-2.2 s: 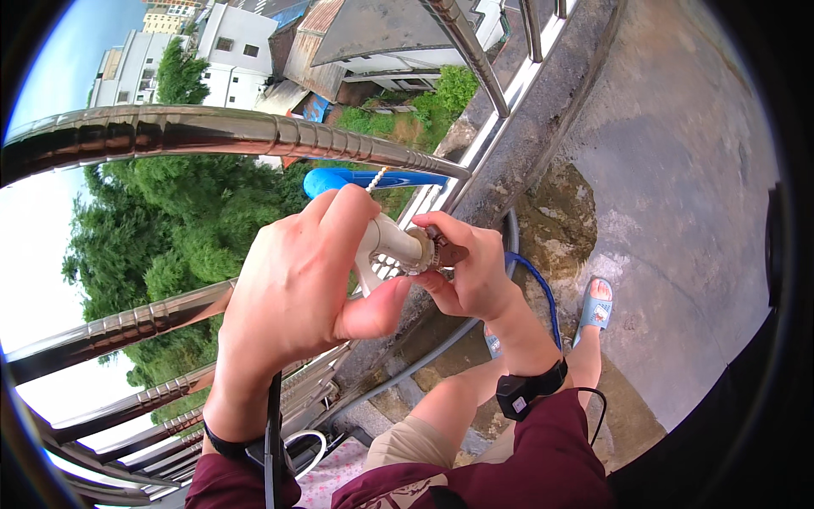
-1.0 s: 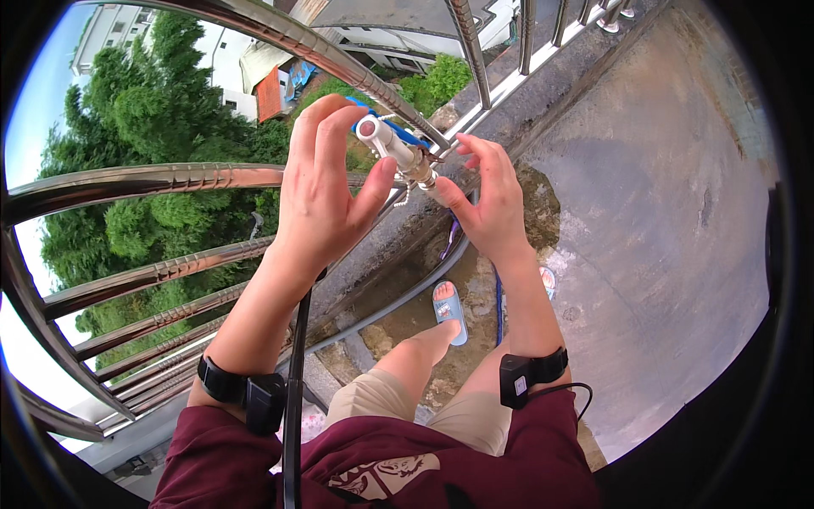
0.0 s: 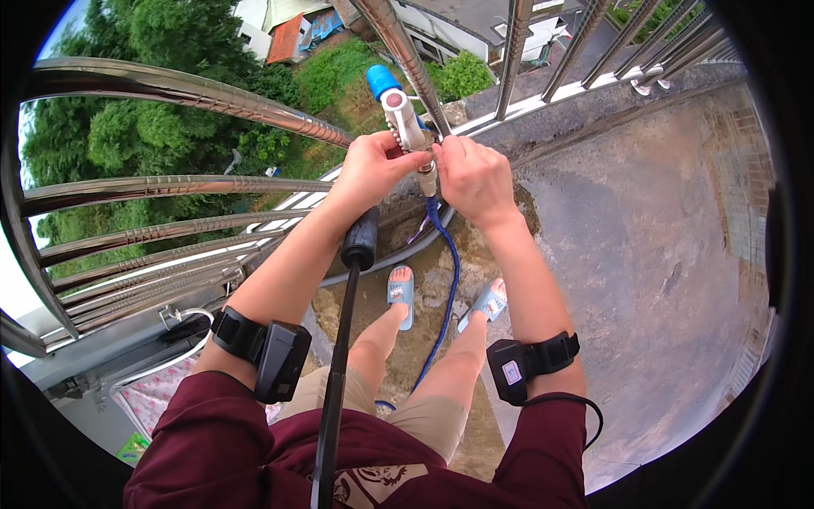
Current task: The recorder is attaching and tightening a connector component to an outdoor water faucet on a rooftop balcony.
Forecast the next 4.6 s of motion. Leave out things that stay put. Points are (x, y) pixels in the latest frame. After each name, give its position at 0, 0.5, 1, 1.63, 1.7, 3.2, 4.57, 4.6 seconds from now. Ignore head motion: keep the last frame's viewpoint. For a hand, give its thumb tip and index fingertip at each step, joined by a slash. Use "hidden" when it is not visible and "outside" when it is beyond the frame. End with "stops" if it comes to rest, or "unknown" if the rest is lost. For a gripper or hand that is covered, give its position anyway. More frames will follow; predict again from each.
brass hose connector with beaded strap: (427, 165) (432, 157) (438, 153) (434, 154) (435, 155) (429, 152) (424, 137) (423, 136)
left hand: (429, 156)/(421, 149) (429, 149)/(427, 145) (425, 142)/(424, 138) (428, 146)/(424, 139) (427, 147)/(425, 139) (417, 141)/(415, 134) (422, 128)/(420, 129) (422, 127)/(419, 128)
right hand: (435, 145)/(451, 155) (445, 131)/(442, 156) (446, 133)/(454, 152) (448, 149)/(453, 140) (448, 150)/(455, 141) (437, 141)/(451, 145) (425, 131)/(445, 143) (424, 130)/(444, 142)

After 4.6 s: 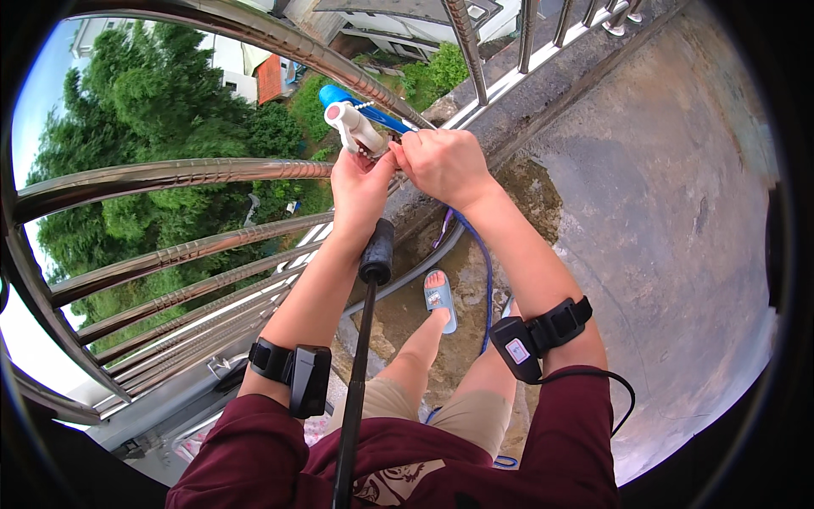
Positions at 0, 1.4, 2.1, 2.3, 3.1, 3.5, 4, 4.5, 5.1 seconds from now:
brass hose connector with beaded strap: (393, 153) (409, 142) (425, 183) (425, 183) (425, 183) (414, 173) (408, 168) (410, 169) (403, 166)
blue hose: (488, 270) (482, 217) (475, 236) (475, 236) hidden hidden (482, 279) stops
left hand: (392, 142)/(391, 142) (376, 120)/(373, 114) (387, 169)/(397, 131) (387, 163)/(389, 132) (392, 154)/(384, 122) (396, 154)/(387, 118) (392, 156)/(382, 119) (397, 157)/(379, 123) (390, 155)/(382, 121)
right hand: (394, 145)/(418, 151) (387, 145)/(400, 119) (502, 167)/(489, 155) (508, 191)/(499, 179) (456, 178)/(464, 160) (396, 177)/(424, 132) (383, 171)/(414, 132) (383, 172)/(410, 139) (381, 169)/(405, 144)

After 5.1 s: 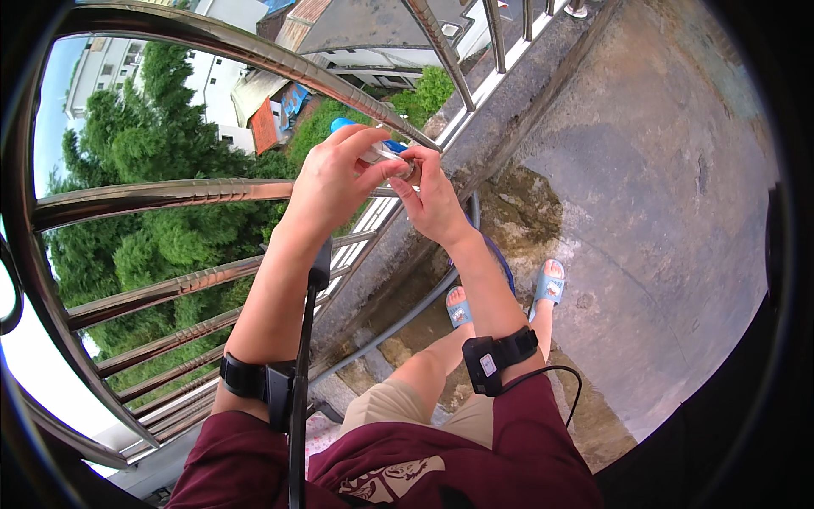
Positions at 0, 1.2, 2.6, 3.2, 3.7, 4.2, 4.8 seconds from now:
brass hose connector with beaded strap: (410, 171) (411, 168) (411, 168) (412, 166) (412, 169) (420, 182) (473, 219)
left hand: (396, 160)/(384, 132) (403, 155)/(384, 135) (400, 146)/(382, 135) (397, 144)/(382, 113) (398, 154)/(381, 124) (391, 168)/(392, 135) (404, 174)/(377, 122)
right hand: (390, 179)/(408, 153) (394, 180)/(408, 149) (393, 180)/(407, 149) (396, 185)/(422, 126) (391, 184)/(409, 144) (402, 193)/(415, 161) (451, 236)/(467, 192)

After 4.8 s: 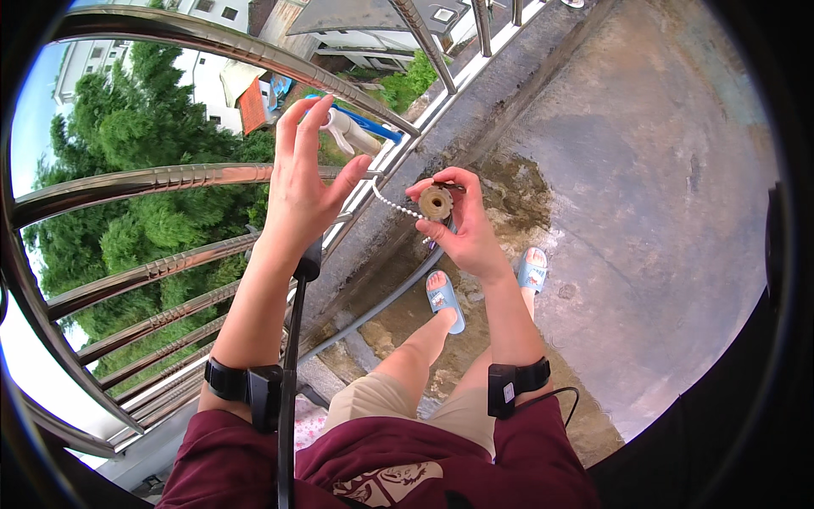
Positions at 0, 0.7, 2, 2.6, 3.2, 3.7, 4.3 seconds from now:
brass hose connector with beaded strap: (436, 202) (512, 278) (539, 249) (546, 275) (543, 283) (552, 272) (524, 237)
blue hose: hidden hidden (554, 329) (562, 337) hidden hidden (497, 268)
left hand: (362, 154)/(334, 100) (476, 309)/(506, 287) (532, 274)/(545, 255) (517, 273)/(540, 239) (522, 278)/(541, 262) (539, 259)/(541, 245) (491, 213)/(487, 218)
right hand: (414, 220)/(433, 174) (477, 293)/(513, 244) (529, 263)/(522, 226) (539, 276)/(557, 246) (524, 275)/(546, 250) (536, 280)/(533, 242) (544, 220)/(522, 209)

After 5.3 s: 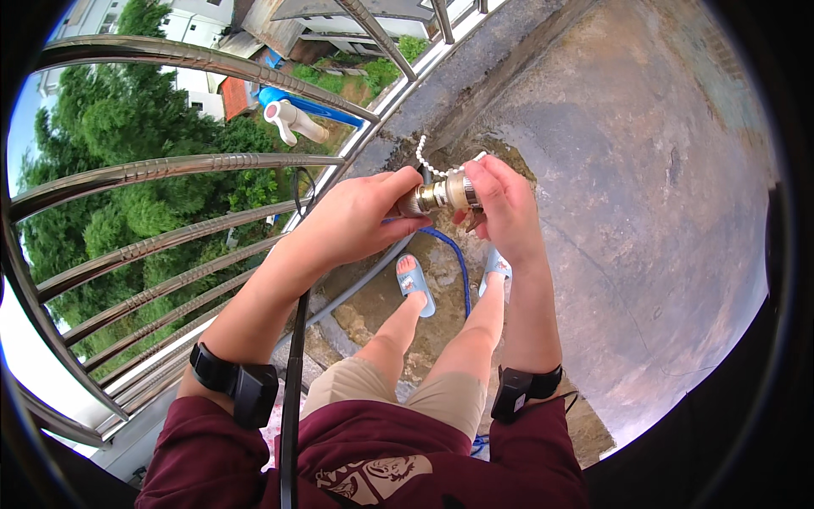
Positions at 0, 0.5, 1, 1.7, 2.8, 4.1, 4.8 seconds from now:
brass hose connector with beaded strap: (445, 195) (427, 224) (424, 242) (423, 224) (409, 228) (408, 212) (404, 151)
blue hose: (460, 261) (463, 304) (456, 306) (448, 272) (435, 276) stops
left hand: (422, 222)/(414, 191) (403, 238)/(385, 216) (406, 263)/(392, 241) (406, 243)/(393, 221) (398, 247)/(393, 225) (407, 225)/(395, 214) (341, 175)/(323, 119)
right hand: (474, 160)/(465, 174) (425, 224)/(434, 208) (421, 262)/(426, 226) (433, 231)/(435, 199) (419, 236)/(420, 208) (426, 215)/(420, 185) (414, 178)/(401, 180)

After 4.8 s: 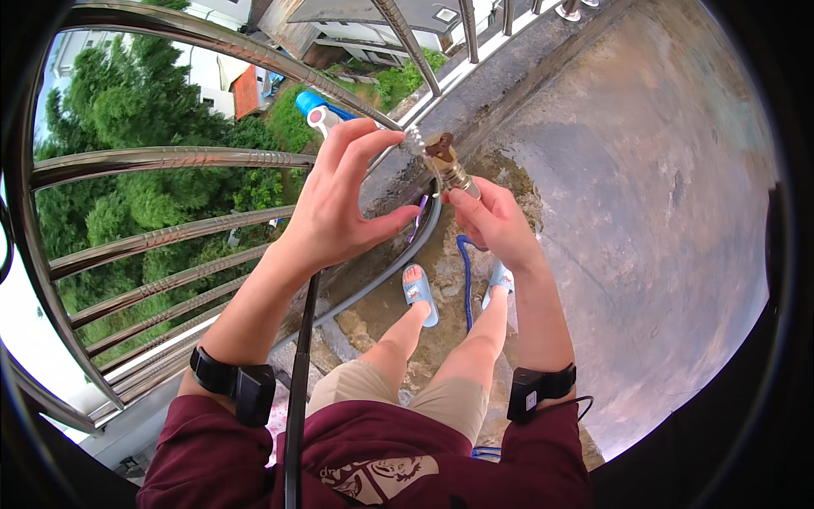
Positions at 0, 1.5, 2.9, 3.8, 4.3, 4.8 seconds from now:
brass hose connector with beaded strap: (445, 163) (426, 231) (430, 244) (381, 221) (379, 158) (356, 134)
blue hose: (467, 274) (476, 286) (467, 294) (445, 302) (439, 231) (433, 175)
left hand: (391, 180)/(381, 126) (407, 213)/(407, 212) (421, 222)/(412, 219) (384, 209)/(364, 200) (322, 141)/(324, 94) (321, 136)/(321, 84)
right hand: (454, 188)/(439, 189) (437, 223)/(423, 241) (446, 225)/(442, 234) (373, 243)/(378, 203) (374, 167)/(369, 140) (365, 143)/(357, 113)

